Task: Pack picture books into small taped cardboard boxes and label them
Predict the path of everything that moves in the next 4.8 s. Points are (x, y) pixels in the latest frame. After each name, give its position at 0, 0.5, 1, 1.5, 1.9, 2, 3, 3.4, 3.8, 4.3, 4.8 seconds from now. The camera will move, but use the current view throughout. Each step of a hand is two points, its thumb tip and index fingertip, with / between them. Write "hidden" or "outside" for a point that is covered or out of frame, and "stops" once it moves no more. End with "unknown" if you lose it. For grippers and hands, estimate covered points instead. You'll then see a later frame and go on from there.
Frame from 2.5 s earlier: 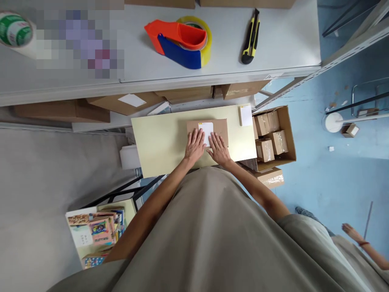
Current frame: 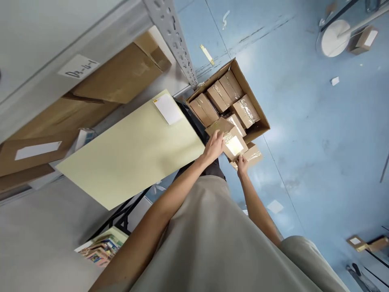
small taped cardboard box with white label: (229, 140) (229, 139) (228, 141) (225, 137) (222, 133) (222, 134) (224, 138) (224, 138) hidden hidden hidden
small pink picture book: (97, 254) (97, 254) (97, 254) (97, 254) (97, 254) (97, 254) (97, 254) (97, 254) (97, 254) (97, 254) (105, 257)
left hand: (222, 141)/(225, 132) (218, 136)/(221, 129) (217, 133)/(219, 131) (220, 127)/(213, 126) (222, 119)/(213, 120) (223, 119)/(213, 121) (214, 139)/(217, 138) (142, 171)/(148, 167) (74, 263)/(83, 251) outside/(92, 290) (108, 270)/(111, 267)

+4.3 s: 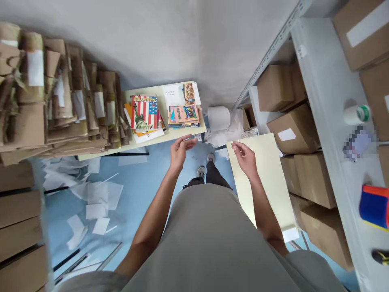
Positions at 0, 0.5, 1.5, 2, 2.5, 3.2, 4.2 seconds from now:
small pink picture book: (183, 114) (183, 115) (205, 113) (255, 143) (284, 176) (292, 185) (291, 185)
left hand: (189, 138)/(192, 137) (175, 121)/(171, 117) (197, 94)/(200, 96) (248, 136)/(243, 138) (283, 177)/(272, 171) (297, 184)/(287, 176) (301, 196)/(290, 189)
right hand: (234, 146)/(231, 143) (198, 117)/(198, 117) (212, 116)/(214, 115) (258, 151)/(255, 153) (291, 189)/(285, 186) (310, 200)/(295, 189) (295, 193)/(288, 185)

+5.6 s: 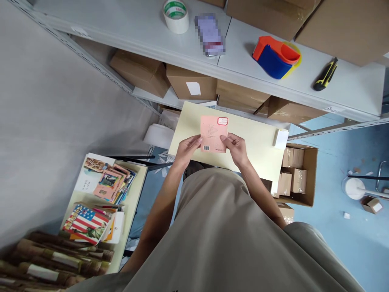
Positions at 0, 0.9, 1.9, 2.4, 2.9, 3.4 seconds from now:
small pink picture book: (214, 135) (214, 133) (212, 136) (212, 135) (209, 134) (213, 121)
left hand: (203, 138)/(204, 136) (207, 138)/(203, 131) (202, 137)/(200, 136) (203, 137)/(201, 135) (195, 130)/(199, 132) (216, 136)/(222, 133)
right hand: (221, 136)/(218, 139) (219, 138)/(218, 142) (223, 138)/(217, 134) (224, 136)/(220, 137) (224, 133)/(220, 137) (206, 126)/(202, 130)

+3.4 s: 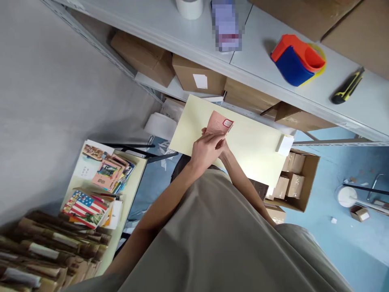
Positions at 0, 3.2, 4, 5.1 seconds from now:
small pink picture book: (219, 128) (194, 114) stops
white foam wrapping sheet: hidden (138, 116) (86, 85) (223, 103)
left hand: (220, 141)/(226, 138) (135, 115)/(142, 118) (78, 95)/(94, 102) (208, 139)/(196, 129)
right hand: (210, 129)/(205, 132) (135, 101)/(142, 99) (125, 87)/(108, 48) unknown

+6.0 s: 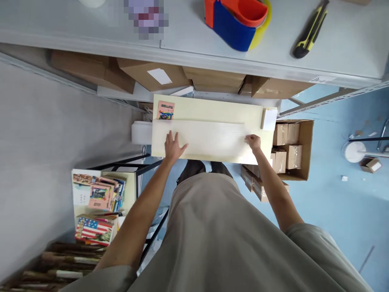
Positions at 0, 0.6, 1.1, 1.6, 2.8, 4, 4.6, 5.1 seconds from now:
small pink picture book: (165, 112) (165, 112) (167, 113) (167, 99) (224, 141) (225, 140) (226, 140) (220, 137)
white foam wrapping sheet: (204, 140) (198, 142) (200, 139) (204, 140) (201, 141) (191, 135) (185, 134) (182, 135)
left hand: (188, 144)/(180, 133) (170, 143)/(168, 137) (163, 117)/(161, 113) (164, 108)/(162, 110) (220, 141)/(219, 143) (218, 141)/(218, 140) (232, 146)/(224, 141) (221, 146)/(221, 145)
right hand: (245, 136)/(246, 138) (189, 132)/(188, 132) (171, 125)/(172, 122) (179, 130)/(181, 128) (244, 143)/(244, 144) (229, 140)/(218, 140) (228, 142)/(221, 141) (224, 136)/(223, 136)

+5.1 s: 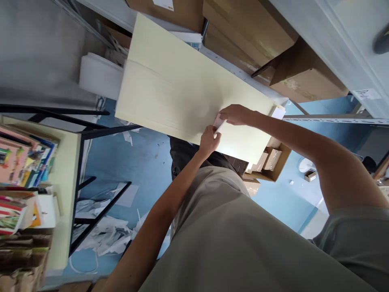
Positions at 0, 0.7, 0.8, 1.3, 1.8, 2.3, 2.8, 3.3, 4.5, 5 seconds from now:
small pink picture book: (219, 122) (207, 121) (208, 121) (210, 113) stops
yellow and black utility knife: outside outside outside outside outside (383, 29) (234, 126) (206, 108) (197, 132) (217, 149)
left hand: (217, 133)/(217, 131) (198, 129)/(197, 126) (198, 125)/(199, 119) (201, 117)/(203, 114) (292, 71)/(308, 57) (348, 54)/(376, 35) (196, 118)/(201, 108) (195, 115)/(201, 102) (198, 118)/(203, 100) (199, 117)/(207, 99)
right hand: (223, 122)/(221, 122) (210, 112)/(215, 103) (214, 119)/(221, 114) (215, 119)/(217, 116) (359, 56)/(374, 49) (364, 46)/(381, 34) (230, 134)/(235, 121) (205, 114)/(210, 104) (197, 139)/(199, 127) (217, 156)/(220, 143)

